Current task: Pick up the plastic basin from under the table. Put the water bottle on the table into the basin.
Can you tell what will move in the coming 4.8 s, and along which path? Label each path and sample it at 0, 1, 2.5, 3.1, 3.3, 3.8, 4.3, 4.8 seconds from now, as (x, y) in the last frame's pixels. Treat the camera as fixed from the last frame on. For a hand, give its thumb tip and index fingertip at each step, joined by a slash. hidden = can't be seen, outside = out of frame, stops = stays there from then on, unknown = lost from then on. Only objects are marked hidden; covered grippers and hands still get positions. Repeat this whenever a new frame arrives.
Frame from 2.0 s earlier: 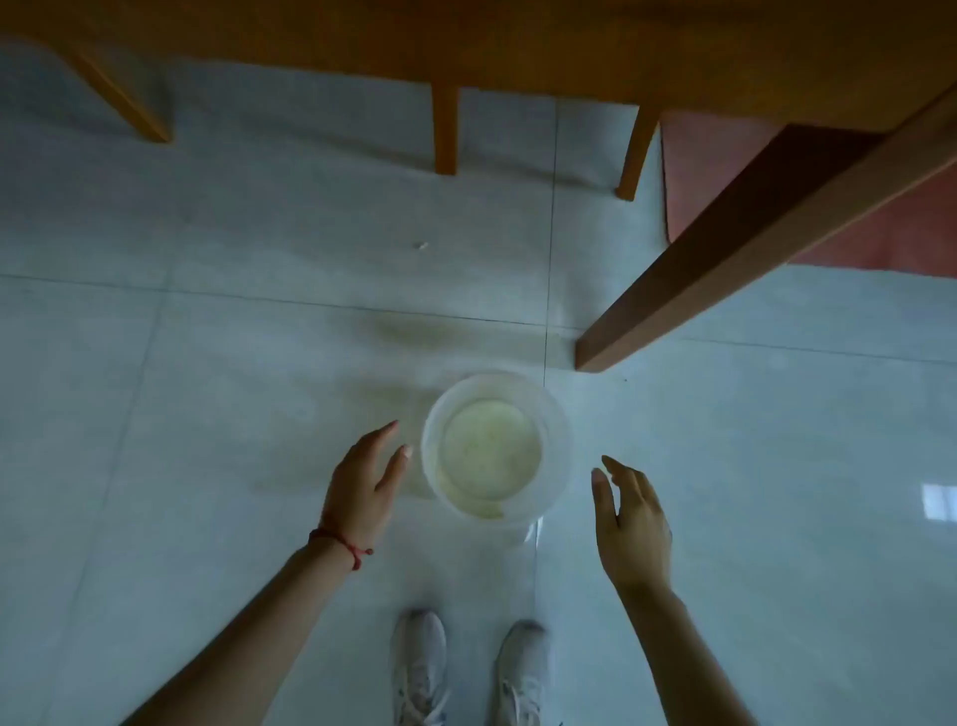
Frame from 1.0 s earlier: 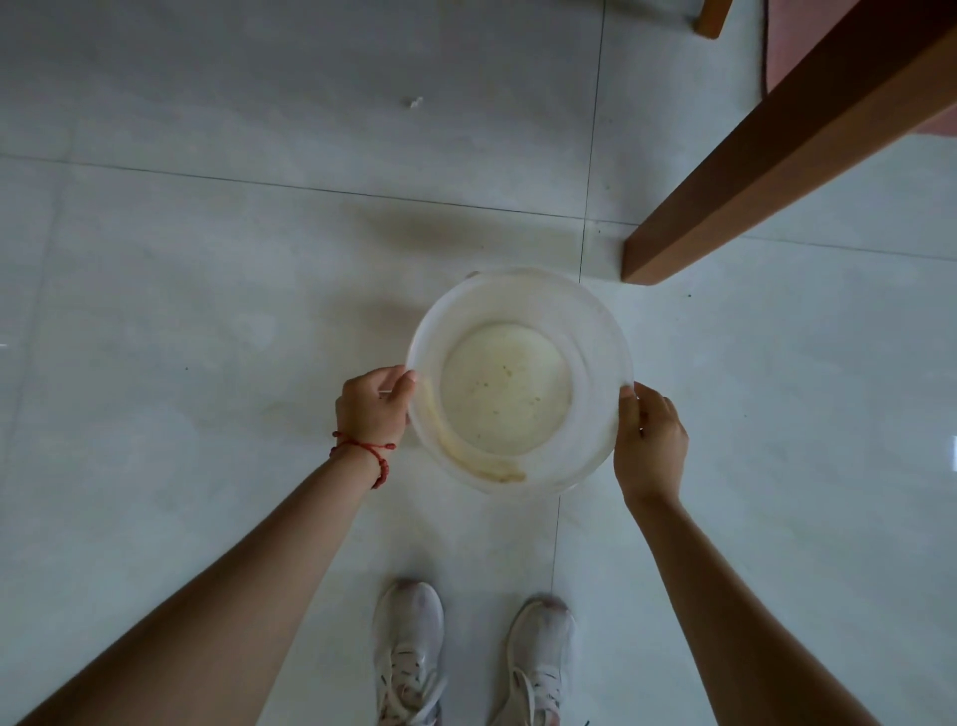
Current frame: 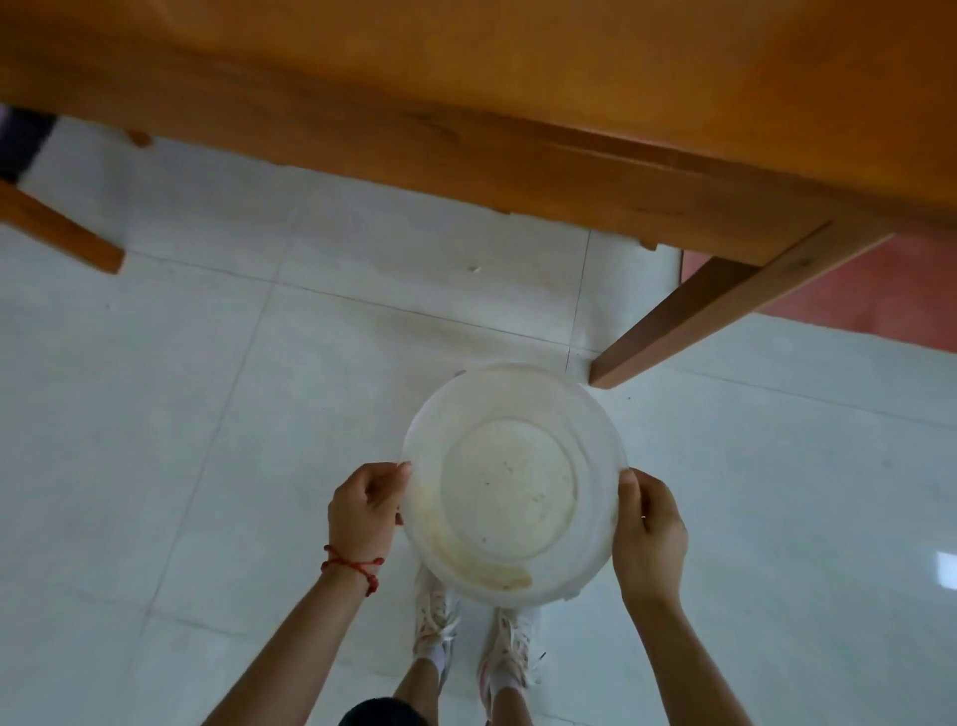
translucent plastic basin: (513, 484) (153, 433) outside outside outside outside outside outside
left hand: (409, 463)/(408, 471) outside outside outside outside outside outside outside
right hand: (628, 471)/(612, 481) (528, 241)/(498, 304) outside outside unknown

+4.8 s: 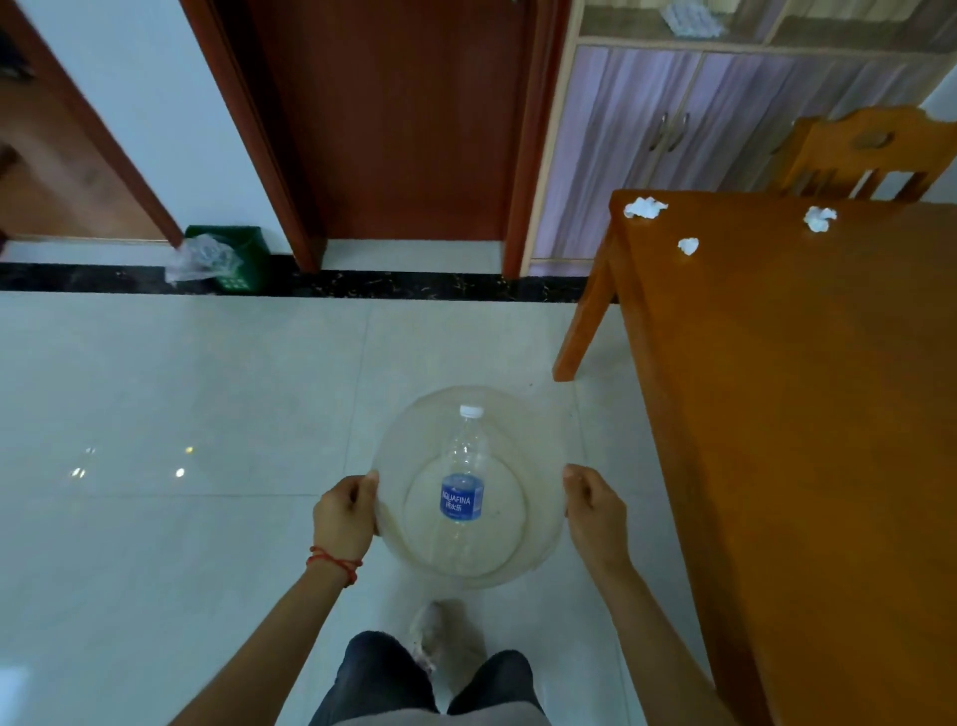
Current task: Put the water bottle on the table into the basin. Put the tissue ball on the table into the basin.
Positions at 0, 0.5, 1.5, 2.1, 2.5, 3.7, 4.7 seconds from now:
translucent plastic basin: (470, 485) (405, 391) (418, 199) (457, 158) (485, 163) (556, 201) (552, 188)
clear water bottle with blue label: (464, 484) (404, 401) (419, 217) (460, 176) (488, 185) (553, 219) (549, 207)
left hand: (371, 468)/(384, 493) (316, 378)/(328, 398) (360, 178)/(366, 195) (425, 130)/(418, 139) (474, 133)/(463, 139) (546, 168)/(530, 169) (541, 154)/(524, 162)
right hand: (567, 472)/(558, 472) (485, 376)/(483, 382) (478, 200)/(476, 207) (504, 174)/(501, 181) (513, 192)/(514, 195) (597, 227)/(598, 240) (637, 190)/(641, 195)

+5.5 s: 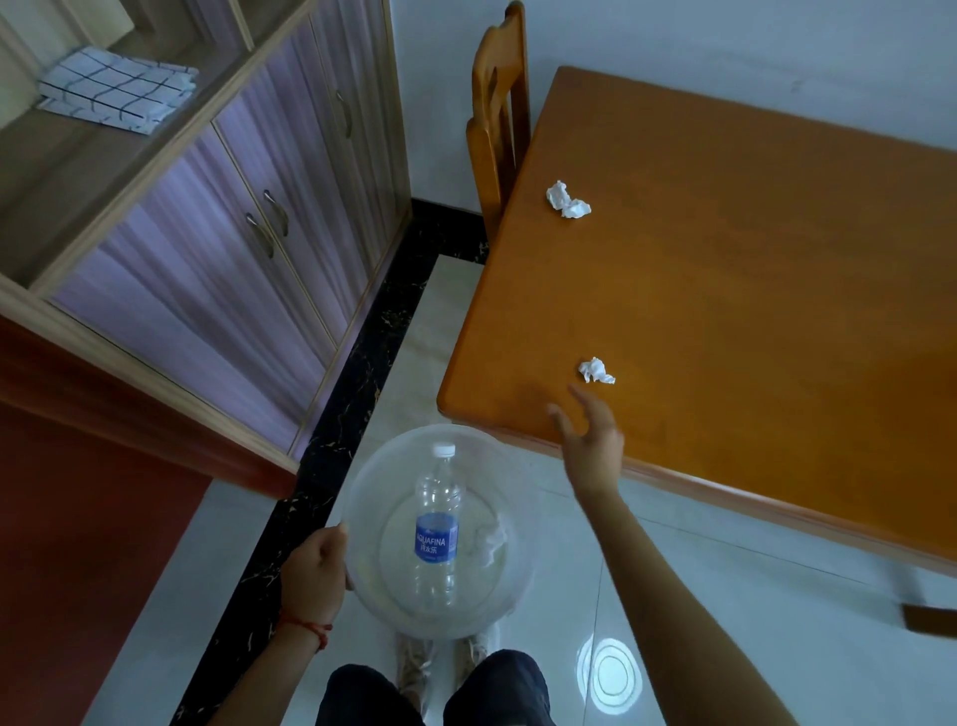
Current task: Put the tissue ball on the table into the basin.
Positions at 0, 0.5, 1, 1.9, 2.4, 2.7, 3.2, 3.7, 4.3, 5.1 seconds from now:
translucent plastic basin: (441, 531) (438, 525) (440, 527) (390, 530) (266, 482) (251, 437) (315, 320) (369, 242) (409, 222) (423, 231)
clear water bottle with blue label: (437, 525) (435, 518) (437, 523) (382, 534) (257, 480) (241, 437) (314, 324) (368, 251) (405, 224) (419, 228)
crumpled white tissue: (489, 542) (483, 532) (487, 536) (436, 542) (306, 500) (281, 465) (346, 349) (388, 276) (404, 255) (418, 258)
small crumpled white tissue: (595, 371) (591, 376) (516, 446) (435, 570) (294, 529) (264, 491) (331, 370) (373, 292) (393, 262) (408, 263)
left hand: (346, 521)/(350, 560) (344, 520)/(355, 545) (349, 523)/(356, 561) (284, 557)/(299, 587) (163, 464)/(165, 492) (158, 402)/(161, 430) (250, 291)/(241, 309) (322, 211)/(311, 227) (380, 184)/(371, 190) (387, 189)/(380, 194)
right hand: (547, 409)/(569, 386) (585, 375)/(591, 359) (500, 445)/(504, 432) (481, 484)/(470, 488) (373, 459)/(366, 478) (351, 434)/(340, 455) (395, 319)/(382, 320) (436, 255)/(419, 251) (465, 243)/(459, 247) (495, 242)/(481, 258)

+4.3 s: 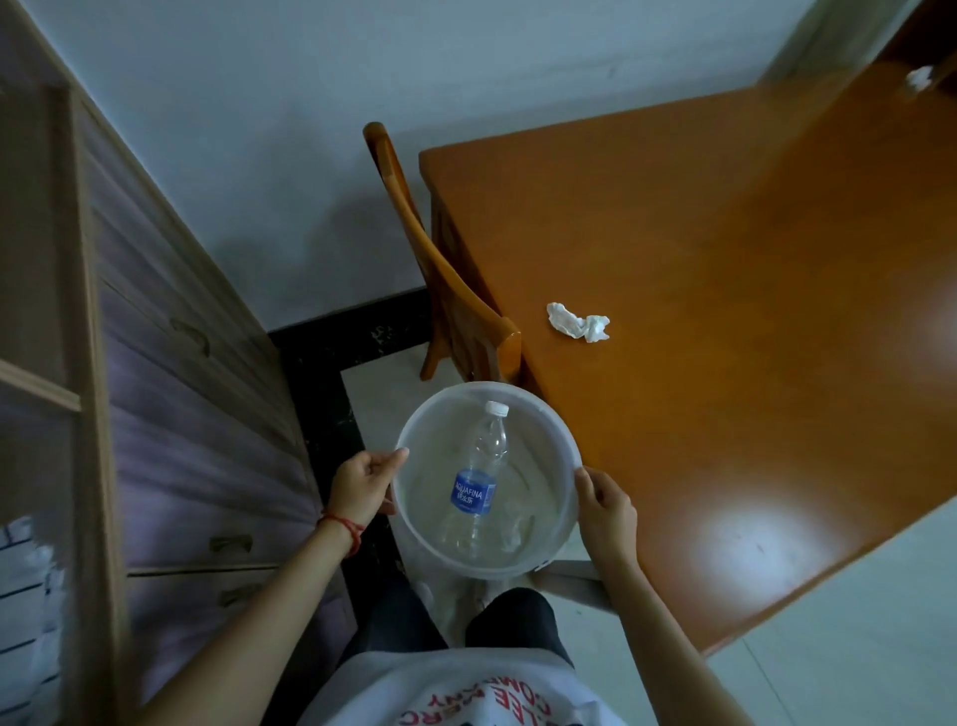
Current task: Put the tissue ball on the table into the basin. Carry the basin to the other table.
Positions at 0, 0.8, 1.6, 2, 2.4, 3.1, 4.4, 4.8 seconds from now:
translucent plastic basin: (486, 479) (496, 470) (498, 469) (498, 471) (494, 478) (482, 532) outside outside
clear water bottle with blue label: (476, 481) (487, 469) (489, 464) (488, 466) (484, 471) (473, 533) outside outside
crumpled white tissue: (516, 524) (526, 511) (529, 499) (528, 501) (525, 518) (522, 548) outside outside
small crumpled white tissue: (510, 542) (521, 526) (525, 515) (523, 518) (522, 539) (521, 578) outside outside
crumpled white tissue: (577, 323) (577, 323) (567, 318) (557, 346) (453, 488) (434, 566) outside outside
left hand: (405, 451)/(398, 466) (411, 446)/(410, 460) (412, 445)/(412, 457) (412, 450)/(414, 460) (409, 461)/(407, 473) (389, 539)/(390, 549) (478, 687)/(474, 709) outside
right hand: (582, 469)/(565, 471) (598, 439)/(589, 462) (571, 327)/(571, 312) (559, 356)/(561, 345) (490, 485)/(501, 441) (569, 504)/(562, 490) outside outside

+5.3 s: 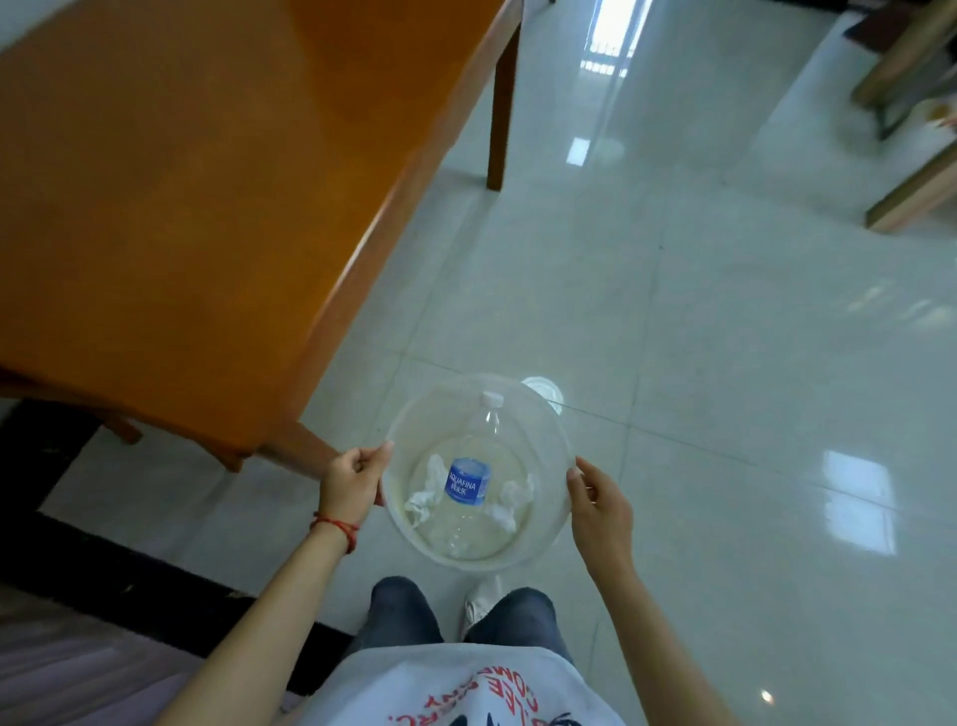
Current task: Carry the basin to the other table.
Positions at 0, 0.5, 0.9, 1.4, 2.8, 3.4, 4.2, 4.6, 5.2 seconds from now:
translucent plastic basin: (477, 472) (573, 368) (604, 250) (673, 150) outside outside outside outside outside
clear water bottle with blue label: (470, 472) (564, 370) (596, 252) (664, 156) outside outside outside outside outside
crumpled white tissue: (514, 494) (601, 397) (625, 275) (693, 173) outside outside outside outside outside
small crumpled white tissue: (505, 518) (589, 414) (614, 287) (684, 184) outside outside outside outside outside
crumpled white tissue: (428, 489) (523, 378) (558, 256) (632, 162) outside outside outside outside outside
left hand: (391, 443)/(387, 462) (498, 329)/(496, 343) (541, 215)/(538, 227) (614, 125)/(611, 138) outside outside outside outside outside
right hand: (571, 471)/(566, 458) (663, 380)/(654, 374) (683, 262)/(678, 265) (746, 149)/(738, 156) outside outside outside outside outside

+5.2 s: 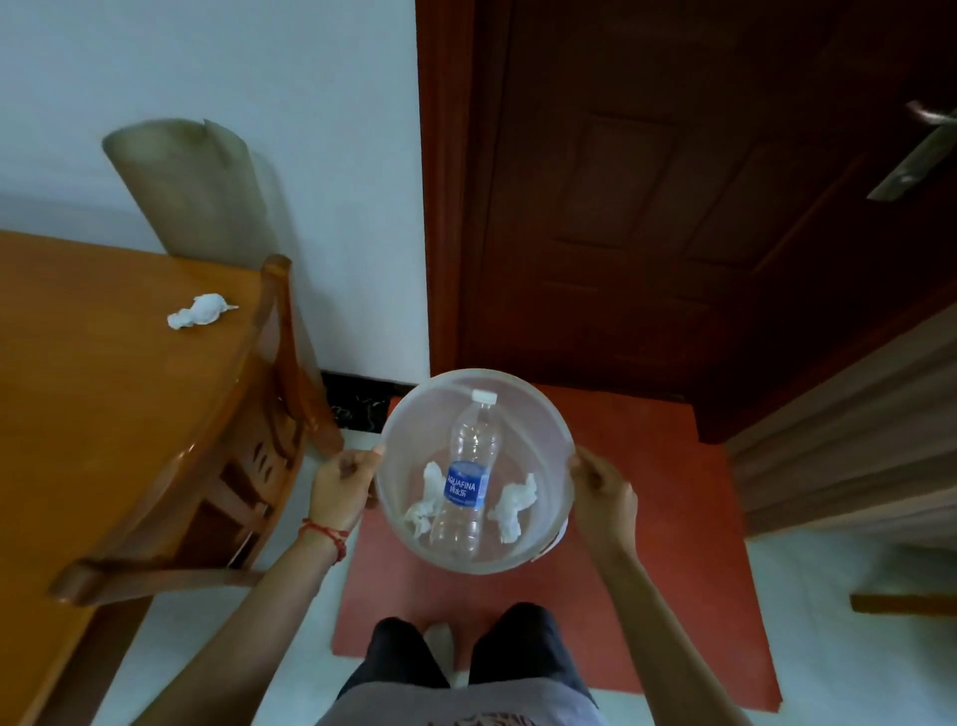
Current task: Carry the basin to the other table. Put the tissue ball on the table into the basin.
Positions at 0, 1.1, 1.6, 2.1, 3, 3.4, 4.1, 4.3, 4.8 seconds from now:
translucent plastic basin: (476, 470) (407, 307) (378, 302) (377, 298) (381, 315) stops
clear water bottle with blue label: (468, 473) (403, 309) (372, 307) (376, 303) (378, 324) stops
crumpled white tissue: (517, 497) (436, 297) (400, 288) (393, 280) (388, 299) (382, 295) (382, 295) (384, 295) hidden
small crumpled white tissue: (508, 527) (448, 311) (415, 298) (411, 285) (409, 300) (404, 297) (403, 297) (404, 298) hidden
crumpled white tissue: (426, 500) (396, 340) (376, 337) (390, 329) (397, 349) stops
crumpled white tissue: (200, 311) (200, 311) (200, 311) (200, 311) (200, 311) (198, 309) (263, 266) (320, 274) (394, 302)
left hand: (382, 447)/(380, 474) (349, 339)/(362, 346) (332, 342)/(346, 353) (355, 344)/(367, 347) (370, 364)/(385, 371) (372, 365)/(383, 367) (370, 365)/(380, 369) (369, 366)/(380, 371) (378, 365)/(389, 362)
right hand: (573, 460)/(561, 444) (444, 260)/(436, 260) (398, 250)/(392, 254) (376, 246)/(368, 254) (260, 240)/(247, 244) (212, 296)/(183, 293) (278, 259)/(264, 258) (338, 264)/(322, 263) (368, 260)/(348, 255)

